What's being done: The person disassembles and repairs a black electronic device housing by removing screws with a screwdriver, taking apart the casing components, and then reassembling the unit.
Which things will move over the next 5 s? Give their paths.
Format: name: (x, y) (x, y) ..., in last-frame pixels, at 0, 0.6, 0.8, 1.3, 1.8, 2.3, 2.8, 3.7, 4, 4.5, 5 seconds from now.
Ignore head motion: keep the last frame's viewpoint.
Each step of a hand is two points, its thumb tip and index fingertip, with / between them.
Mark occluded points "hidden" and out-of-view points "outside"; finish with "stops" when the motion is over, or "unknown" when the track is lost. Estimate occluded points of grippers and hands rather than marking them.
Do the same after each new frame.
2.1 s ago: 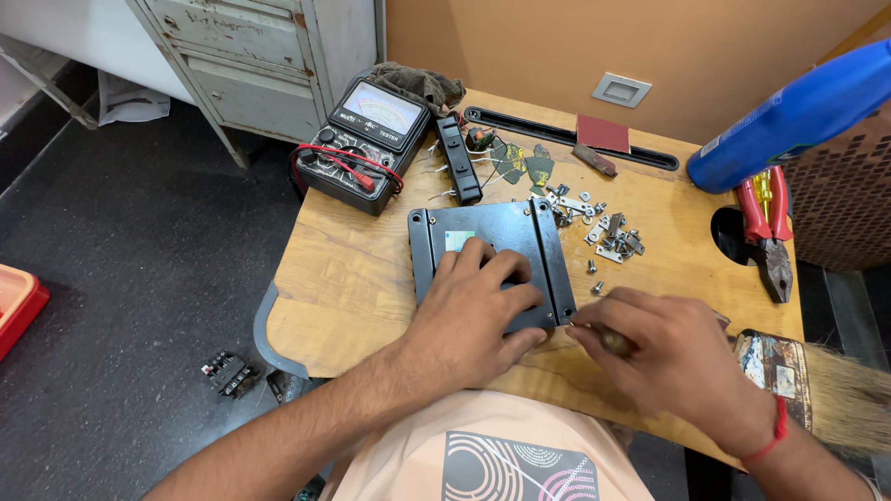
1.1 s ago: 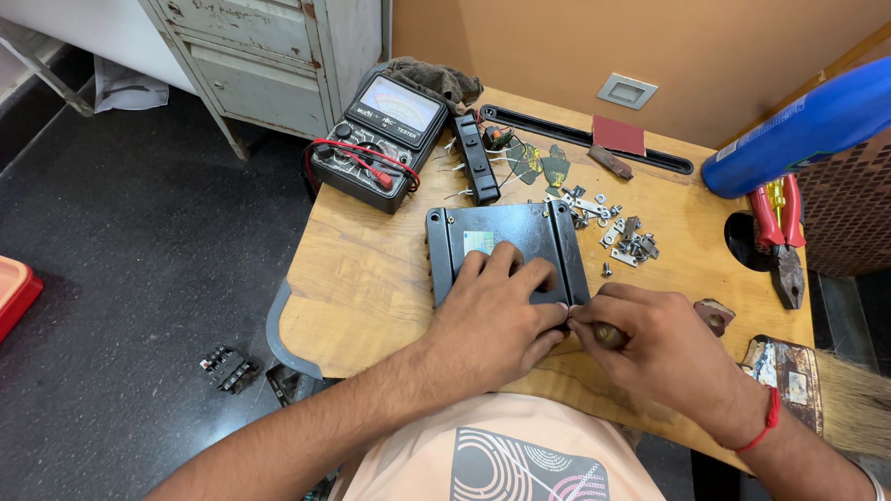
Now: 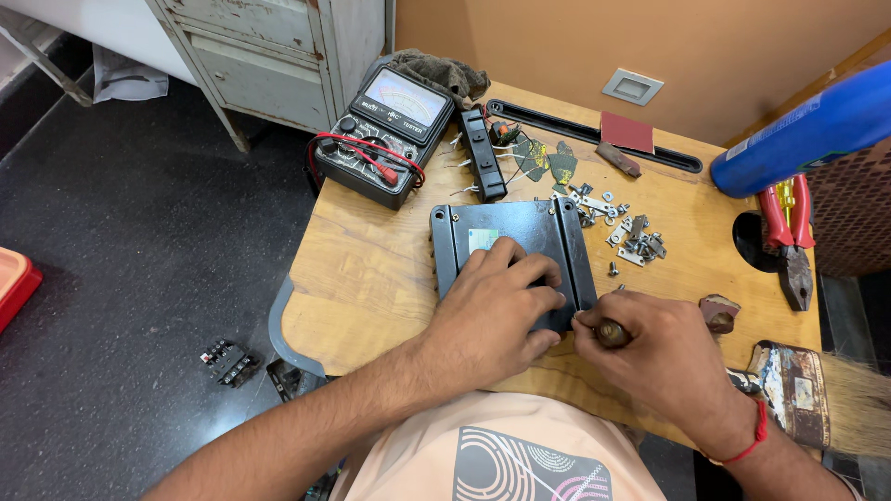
amber-handled screwdriver: (615, 334) (655, 357) (656, 360) (622, 372) (611, 371) (610, 374) (608, 373) (656, 360) (655, 354) (658, 343) (651, 354)
left hand: (549, 345)/(557, 307) (557, 346)/(552, 315) (559, 343)/(551, 316) (557, 342)/(560, 324) (554, 344)/(560, 319) (549, 342)/(556, 304) (553, 346)/(557, 269) (557, 335)/(572, 192) (559, 334)/(570, 200) stops
right hand: (580, 329)/(598, 329) (580, 339)/(589, 336) (581, 351)/(582, 329) (580, 364)/(578, 325) (584, 355)/(582, 319) (583, 354)/(580, 315) (585, 360)/(582, 313) (600, 369)/(582, 315) (604, 370)/(579, 316) (605, 363)/(581, 316) (589, 338)/(586, 316)

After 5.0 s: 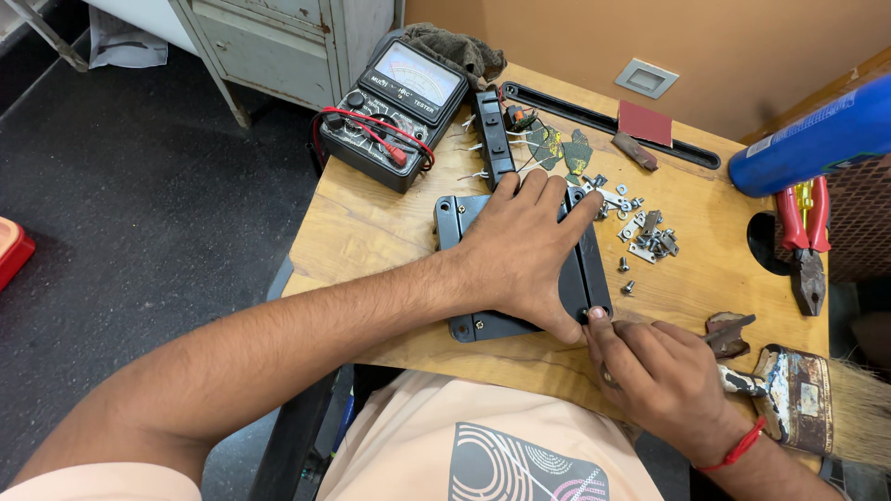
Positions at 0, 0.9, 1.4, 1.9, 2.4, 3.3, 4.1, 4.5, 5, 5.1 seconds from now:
black plastic device housing: (522, 263) (523, 265) (520, 268) (523, 271) (527, 270) (619, 241) (627, 238) (603, 242) (588, 228) (563, 227)
amber-handled screwdriver: (661, 355) (631, 373) (632, 334) (669, 329) (698, 303) (767, 331) (724, 301) (685, 306) (680, 306) (685, 300)
small brass screw: hidden (588, 321) (587, 310) hidden hidden (710, 292) hidden hidden hidden hidden
left hand: (565, 333)/(585, 196) (571, 335)/(587, 189) (556, 341)/(594, 191) (555, 339)/(590, 196) (567, 341)/(597, 195) (620, 342)/(619, 118) (608, 352)/(600, 122) (581, 360)/(570, 125) (575, 305)/(559, 100) (541, 228)/(523, 88)
right hand: (597, 335)/(596, 313) (591, 338)/(596, 322) (597, 330)/(596, 314) (628, 325)/(630, 307) (678, 316)/(669, 284) (667, 346)/(691, 258) (618, 343)/(670, 222) (589, 342)/(642, 226) (592, 344)/(650, 190) (596, 339)/(631, 215)

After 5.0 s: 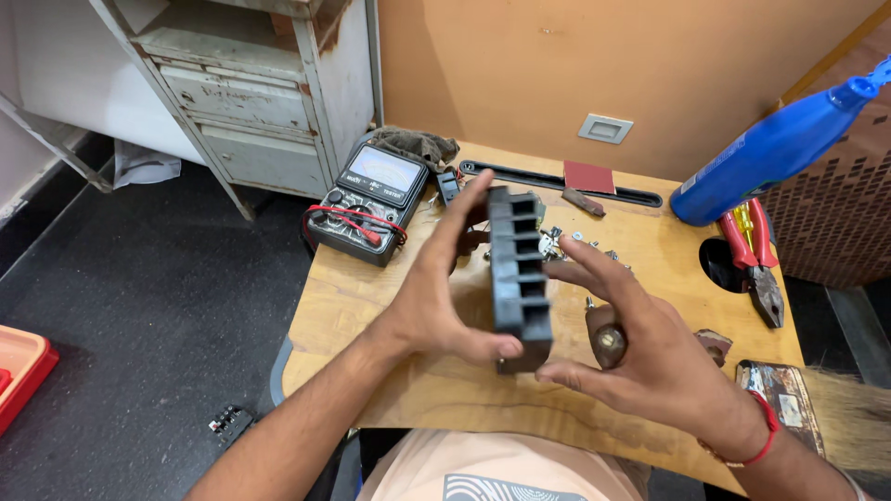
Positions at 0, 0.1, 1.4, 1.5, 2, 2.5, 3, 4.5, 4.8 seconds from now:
black plastic device housing: (519, 281) (500, 282) (566, 326) (567, 329) (569, 347) (582, 354) (589, 356) (597, 365) (597, 369)
amber-handled screwdriver: (607, 338) (614, 332) (702, 313) (704, 313) (702, 310) (720, 303) (731, 294) (751, 310) (743, 311)
left hand: (514, 349)/(483, 179) (466, 291)/(457, 171) (426, 244)/(486, 281) (431, 244)/(491, 271) (473, 250)/(515, 258) (493, 243)/(522, 276) (505, 252)/(530, 278) (521, 280)/(542, 291) (523, 281)/(548, 289)
right hand: (542, 381)/(566, 243) (547, 376)/(559, 264) (652, 302)/(645, 259) (653, 298)/(646, 247) (634, 300)/(624, 260) (646, 297)/(634, 260) (658, 297)/(641, 260) (679, 306)/(650, 261) (676, 315)/(643, 268)

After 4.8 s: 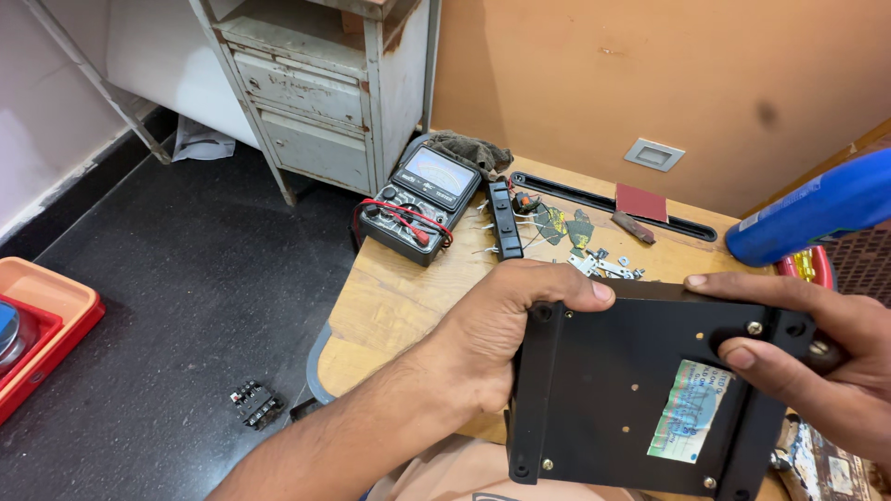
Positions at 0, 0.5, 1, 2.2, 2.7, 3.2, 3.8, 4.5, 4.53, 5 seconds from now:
black plastic device housing: (651, 390) (659, 385) (643, 374) (549, 348) (554, 354) (548, 348) (617, 385) (608, 411) stops
amber-handled screwdriver: (820, 351) (840, 346) (825, 348) (716, 251) (726, 302) (721, 311) stops
left hand: (594, 290)/(615, 301) (596, 300)/(582, 309) (586, 304)/(594, 314) (497, 280)/(504, 289) (502, 288)/(509, 298) (502, 282)/(521, 294) (543, 340)/(577, 343) (539, 369)/(563, 393) (538, 371)/(564, 394) (538, 391)/(566, 399)
right hand: (737, 347)/(704, 294) (745, 347)/(712, 291) (732, 354)/(714, 273) (686, 267)/(709, 253) (704, 295)/(710, 282) (682, 355)/(687, 345) (713, 325)/(702, 323) (700, 343)/(705, 337) (699, 344)/(705, 337) (704, 352)/(711, 343)

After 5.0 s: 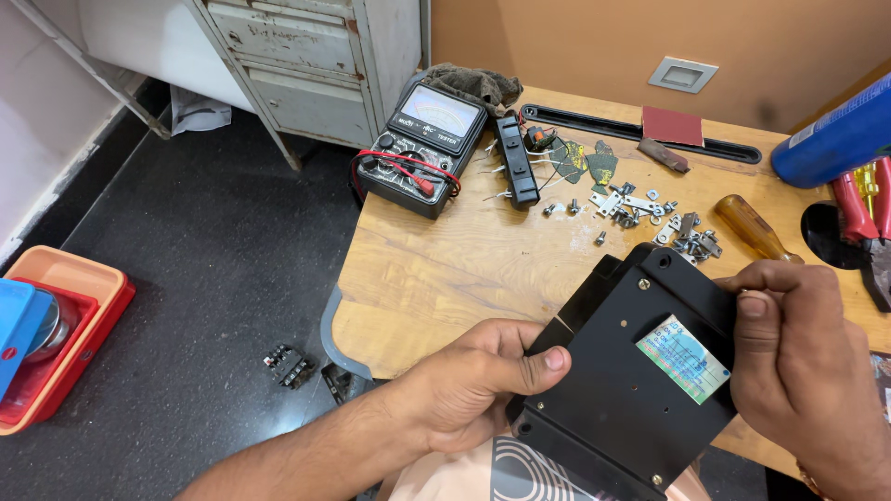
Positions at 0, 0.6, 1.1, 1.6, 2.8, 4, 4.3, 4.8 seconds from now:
black plastic device housing: (633, 373) (633, 371) (634, 381) (613, 348) (608, 225) (601, 234) (601, 231) (605, 224)
small brass screw: hidden hidden hidden hidden (617, 324) (610, 327) (650, 307) (626, 342)
left hand: (558, 355)/(590, 360) (552, 384)/(584, 373) (555, 418)/(586, 384) (555, 389)/(581, 360) (601, 317)/(602, 286) (588, 301)/(599, 281) (588, 306)/(598, 276) (607, 327)/(604, 291)
right hand: (749, 292)/(757, 282) (733, 279)/(738, 263) (728, 290)/(737, 275) (731, 296)/(737, 289) (642, 358)/(639, 324) (626, 339)/(628, 318) (668, 315)/(662, 302) (652, 346)/(649, 329)

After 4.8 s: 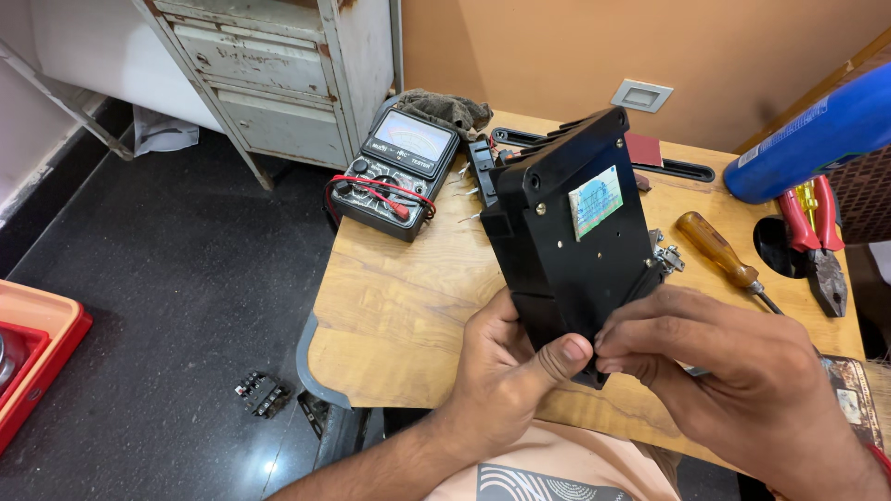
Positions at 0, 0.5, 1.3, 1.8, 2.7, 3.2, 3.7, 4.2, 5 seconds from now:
black plastic device housing: (574, 244) (566, 245) (563, 223) (569, 189) (559, 187) (539, 202) (455, 293) (477, 312) (493, 294)
small brass screw: (597, 356) (597, 346) (600, 342) (614, 348) (606, 336) (592, 331) (530, 374) (551, 345) hidden
left hand: (578, 343)/(574, 308) (578, 337)/(577, 305) (588, 347)/(578, 308) (620, 381)/(605, 365) (605, 357)/(583, 302) (585, 345)/(565, 284) (507, 396)/(499, 359) (497, 418)/(513, 381) (557, 349)/(550, 338)
right hand: (621, 360)/(617, 344) (617, 352)/(606, 340) (614, 348)/(613, 334) (634, 368)/(639, 350) (621, 347)/(631, 334) (616, 334)/(638, 280) (537, 379)/(531, 299) (559, 348)/(546, 297) (571, 335)/(553, 287)

